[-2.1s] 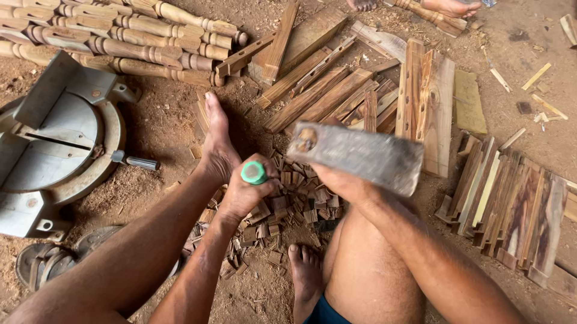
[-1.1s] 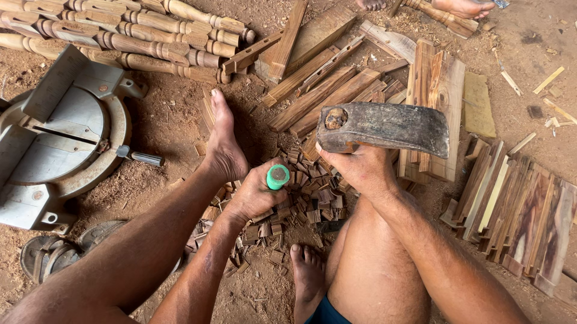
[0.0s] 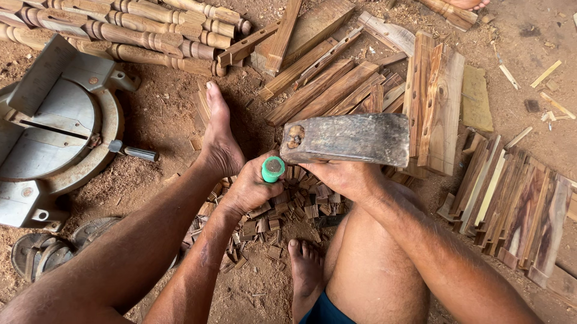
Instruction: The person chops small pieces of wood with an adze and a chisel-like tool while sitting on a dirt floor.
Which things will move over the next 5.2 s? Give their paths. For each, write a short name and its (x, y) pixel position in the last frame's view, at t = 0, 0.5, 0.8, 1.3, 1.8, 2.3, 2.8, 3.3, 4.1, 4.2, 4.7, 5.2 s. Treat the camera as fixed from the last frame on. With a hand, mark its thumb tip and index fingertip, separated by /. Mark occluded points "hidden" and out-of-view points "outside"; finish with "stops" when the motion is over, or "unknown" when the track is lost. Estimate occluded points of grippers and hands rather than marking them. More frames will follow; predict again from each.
adze with steel head and dark handle: (338, 140) (300, 161) (330, 154) (301, 161) (285, 158) (293, 149) (322, 153) (419, 162) (457, 221) (442, 221) (391, 202) (392, 197)
green-handled chisel: (273, 167) (260, 175) (263, 177) (256, 180) (254, 179) (257, 179) (254, 174) (242, 135) (267, 161) (273, 152) (271, 163) (271, 169)
left hand: (281, 188)/(284, 173) (281, 192)/(286, 167) (275, 195)/(282, 176) (274, 197)/(279, 177) (228, 105)/(230, 105) (214, 76)/(216, 91) (212, 89)/(220, 100) (280, 137)/(266, 122) (291, 173)/(279, 164) (293, 167)/(280, 161) (289, 176)/(279, 169) (286, 185)/(280, 175)
right hand: (296, 162)/(302, 144) (298, 172)/(299, 164) (294, 160)/(298, 141) (299, 162)/(298, 149) (293, 165)/(298, 163) (295, 157)/(296, 155) (293, 158)/(287, 148) (349, 144)/(369, 118) (372, 211)/(379, 206) (355, 214)/(361, 209) (332, 212)/(337, 203) (330, 202)/(334, 191)

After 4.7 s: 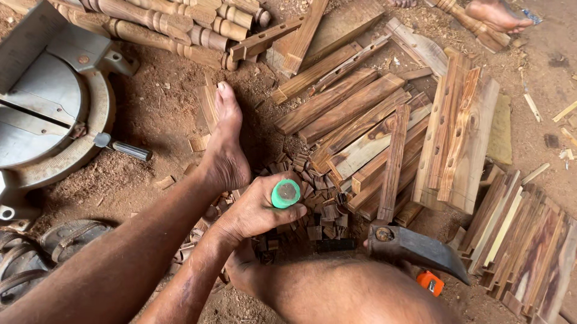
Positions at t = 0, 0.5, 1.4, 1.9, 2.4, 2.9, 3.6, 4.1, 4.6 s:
adze with steel head and dark handle: (415, 248) (419, 246) (358, 202) (318, 200) (352, 195) (360, 207) (385, 212) (439, 211) (409, 210)
green-handled chisel: (286, 193) (285, 199) (280, 199) (269, 201) (273, 200) (271, 198) (283, 202) (285, 208) (290, 210)
left hand: (305, 212)/(294, 201) (300, 220)/(294, 208) (294, 218)/(294, 206) (290, 218)/(294, 200) (285, 216)/(287, 204) (294, 210)/(285, 199) (307, 220)/(293, 210) (299, 225)/(296, 214) (299, 226)/(298, 215)
right hand: (345, 249)/(351, 239) (345, 240)/(350, 227) (312, 201)/(315, 187) (310, 212)/(309, 202) (317, 202)/(316, 193) (324, 221)/(322, 201) (336, 230)/(337, 218) (358, 215)/(357, 202) (335, 226)/(337, 213)

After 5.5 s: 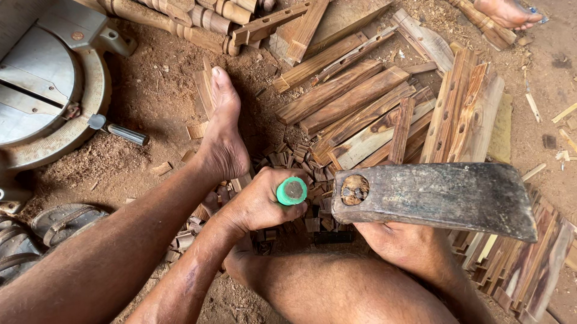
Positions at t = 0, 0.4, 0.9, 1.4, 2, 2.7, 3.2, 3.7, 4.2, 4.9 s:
adze with steel head and dark handle: (424, 196) (349, 187) (363, 204) (351, 194) (371, 194) (379, 202) (420, 207) (380, 220) (402, 205) (355, 198)
green-handled chisel: (291, 191) (284, 194) (285, 193) (280, 193) (279, 188) (278, 186) (284, 204) (284, 207) (283, 186) (286, 201)
left hand: (304, 209)/(300, 198) (305, 214)/(309, 196) (300, 212)/(305, 192) (297, 212)/(298, 198) (290, 212)/(293, 199) (308, 204)/(291, 194) (300, 219)/(296, 208) (298, 221)/(300, 207) (305, 205)/(295, 197) (302, 217)/(306, 200)
right hand: (344, 205)/(349, 182) (329, 204)/(327, 195) (330, 198)/(334, 181) (323, 192)/(325, 186) (326, 190)/(325, 179) (326, 220)/(330, 204) (338, 216)/(347, 198) (331, 201)/(331, 192) (336, 206)/(341, 188) (322, 207)/(326, 194)

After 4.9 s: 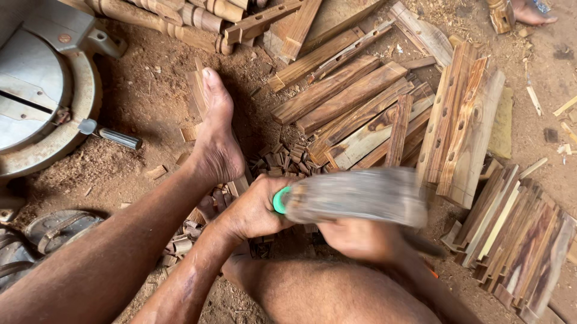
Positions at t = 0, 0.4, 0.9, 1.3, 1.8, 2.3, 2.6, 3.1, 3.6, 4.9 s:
adze with steel head and dark handle: (352, 198) (332, 198) (358, 196) (361, 193) (371, 187) (390, 197) (336, 198) (360, 199) (332, 189) (402, 227)
green-handled chisel: (281, 201) (276, 198) (276, 196) (276, 191) (273, 181) (281, 198) (275, 201) (275, 195) (277, 199) (269, 200)
left hand: (298, 217)/(302, 199) (298, 216)/(302, 197) (291, 211)/(292, 196) (287, 210)/(292, 195) (300, 199)/(285, 192) (296, 212)/(289, 203) (292, 214)/(296, 199) (290, 214)/(291, 203) (295, 217)/(299, 200) (295, 210)/(284, 201)
right hand: (318, 208)/(321, 194) (314, 198)/(317, 186) (335, 179)/(334, 171) (330, 174)/(323, 168) (319, 198)/(321, 181) (328, 204)/(334, 188) (307, 213)/(307, 197) (320, 197)/(324, 185) (317, 200)/(311, 190) (334, 200)/(353, 193)

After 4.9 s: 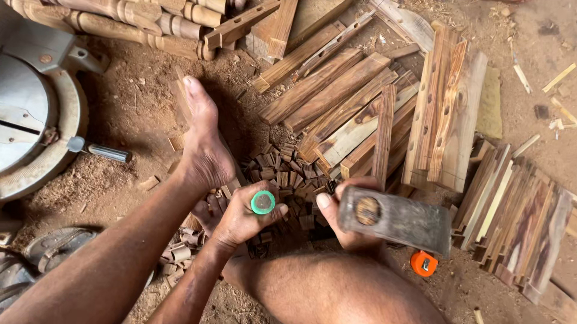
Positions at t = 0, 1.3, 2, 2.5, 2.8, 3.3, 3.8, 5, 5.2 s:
adze with steel head and dark handle: (391, 219) (378, 181) (275, 211) (281, 241) (281, 217) (329, 199) (380, 193) (363, 212) (368, 213)
green-handled chisel: (262, 202) (241, 216) hidden hidden hidden (252, 193) (199, 199) (238, 199) (265, 187)
left hand: (288, 210)/(277, 203) (250, 186)/(239, 164) (219, 121)/(202, 77) (221, 108)/(207, 84) (243, 120)/(226, 101) (284, 185)/(270, 174) (246, 199)/(228, 192) (275, 208)/(264, 198) (292, 205)/(280, 193)
right hand: (323, 198)/(341, 190) (335, 199)/(344, 181) (301, 188)/(296, 175) (297, 195)/(289, 194) (289, 199)/(291, 189) (300, 199)/(303, 193) (322, 185)/(337, 188) (312, 204)/(327, 204) (309, 208)/(324, 205)

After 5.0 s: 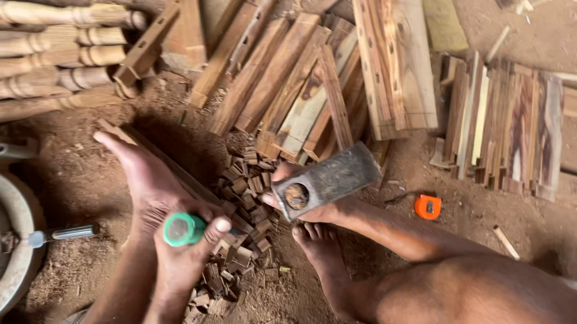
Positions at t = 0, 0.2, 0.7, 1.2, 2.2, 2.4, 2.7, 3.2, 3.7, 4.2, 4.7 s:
adze with steel head and dark handle: (325, 182) (326, 183) (331, 173) (326, 153) (219, 251) (243, 238) (220, 226) (238, 248) (227, 232) (274, 175) (243, 225)
green-handled chisel: (183, 229) (208, 205) (221, 212) (214, 210) hidden hidden hidden (193, 234) (190, 241) (183, 225) hidden
left hand: (225, 222)/(215, 215) (242, 211)/(229, 203) (256, 215)/(241, 210) (248, 212)/(232, 207) (86, 136)/(107, 138) (87, 135)/(107, 137) (85, 137)/(106, 139) (85, 142)/(114, 143) (83, 141)/(117, 132) (89, 139)/(114, 147) (136, 108)/(111, 144)
right hand: (271, 195)/(287, 189) (265, 204)/(280, 194) (268, 203)/(282, 189) (278, 207)/(276, 191) (256, 221)/(254, 219) (249, 215)/(245, 210) (248, 211)/(246, 207) (233, 225)/(232, 219) (240, 215)/(243, 208) (257, 210)/(252, 189) (248, 210)/(248, 203)

